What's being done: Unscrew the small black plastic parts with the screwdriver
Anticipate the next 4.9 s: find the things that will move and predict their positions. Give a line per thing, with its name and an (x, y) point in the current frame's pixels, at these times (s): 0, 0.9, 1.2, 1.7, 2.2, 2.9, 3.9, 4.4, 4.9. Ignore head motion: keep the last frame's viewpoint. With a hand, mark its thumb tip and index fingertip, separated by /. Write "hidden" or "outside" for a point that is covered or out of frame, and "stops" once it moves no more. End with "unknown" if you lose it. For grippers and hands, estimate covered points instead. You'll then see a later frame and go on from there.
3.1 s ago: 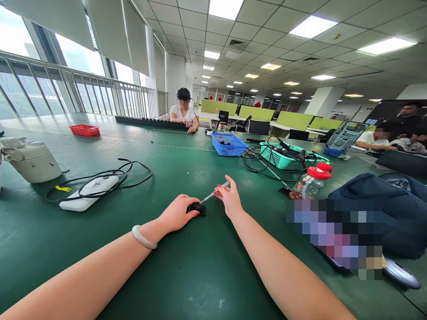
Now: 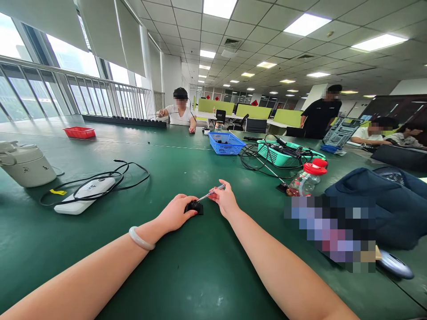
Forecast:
silver precision screwdriver: (211, 193) (215, 190) (206, 192) (211, 190) (213, 187) (208, 191) (223, 186) (226, 187) (221, 190)
left hand: (196, 210)/(199, 202) (194, 212)/(200, 200) (194, 212)/(199, 200) (192, 210)/(199, 200) (193, 212)/(197, 198) (194, 212)/(198, 200) (182, 199)/(186, 194) (210, 222)/(208, 211) (186, 225)/(183, 226)
right hand: (214, 188)/(219, 180) (217, 182)/(222, 170) (205, 192)/(205, 178) (213, 186)/(215, 174) (215, 186)/(217, 170) (210, 190)/(208, 178) (229, 180)/(235, 173) (231, 181)/(237, 176) (226, 183)/(231, 178)

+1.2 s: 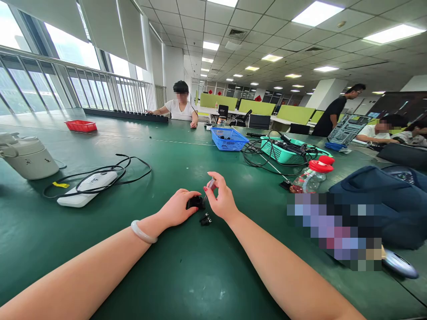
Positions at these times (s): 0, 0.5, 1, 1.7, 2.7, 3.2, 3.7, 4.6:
silver precision screwdriver: (209, 188) (214, 186) (215, 183) (210, 187) (225, 182) (228, 184) (223, 187) (222, 187)
left hand: (196, 208)/(200, 196) (194, 206)/(201, 196) (195, 208)/(199, 194) (196, 208)/(200, 196) (183, 194)/(187, 189) (212, 218)/(210, 207) (188, 220)/(185, 221) unknown
right hand: (208, 188)/(208, 174) (216, 182)/(218, 170) (218, 182)/(220, 166) (212, 186)/(211, 174) (231, 177)/(238, 169) (234, 178)/(240, 173) (228, 179)/(233, 174) (228, 180)/(232, 174)

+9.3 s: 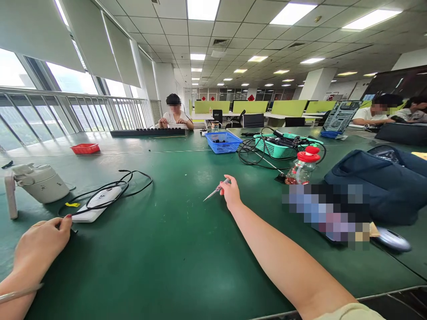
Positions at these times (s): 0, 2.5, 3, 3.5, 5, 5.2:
black plastic housing: hidden (69, 230) (61, 236) (78, 223) (191, 208) (192, 208)
left hand: (70, 216)/(66, 226) (69, 228)/(75, 217) (77, 229)/(67, 228) (88, 218)/(84, 213) (187, 201)/(190, 193) (191, 212)/(195, 199)

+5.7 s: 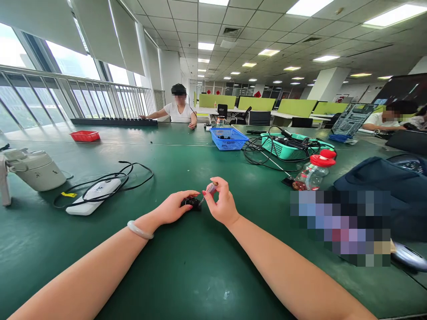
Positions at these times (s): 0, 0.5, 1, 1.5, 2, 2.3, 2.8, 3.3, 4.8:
silver precision screwdriver: (207, 192) (201, 194) (212, 187) (208, 189) (205, 192) (209, 190) (200, 197) (206, 192) (197, 201)
left hand: (191, 206)/(199, 195) (192, 210)/(200, 197) (189, 208)/(199, 193) (190, 207)/(199, 193) (192, 212)/(199, 195) (191, 210)/(199, 192) (193, 213)/(198, 196) (194, 214)/(198, 194) (196, 217)/(196, 202)
right hand: (206, 194)/(209, 180) (202, 196)/(197, 182) (215, 184)/(219, 173) (210, 188)/(209, 176) (205, 194)/(201, 183) (208, 189)/(212, 176) (198, 199)/(195, 188) (204, 191)/(207, 178) (194, 204)/(194, 195)

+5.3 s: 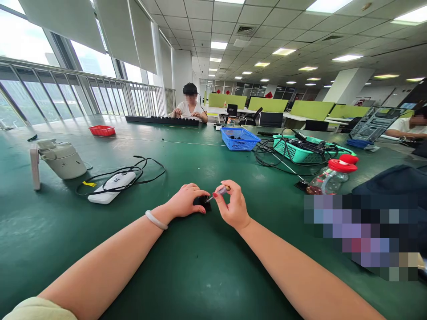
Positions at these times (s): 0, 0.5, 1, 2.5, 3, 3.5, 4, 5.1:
left hand: (207, 213)/(209, 197) (207, 213)/(209, 197) (207, 213)/(209, 197) (196, 203)/(211, 196) (199, 201)/(212, 198) (208, 208)/(211, 200) (208, 211)/(211, 200) (207, 205)/(212, 195)

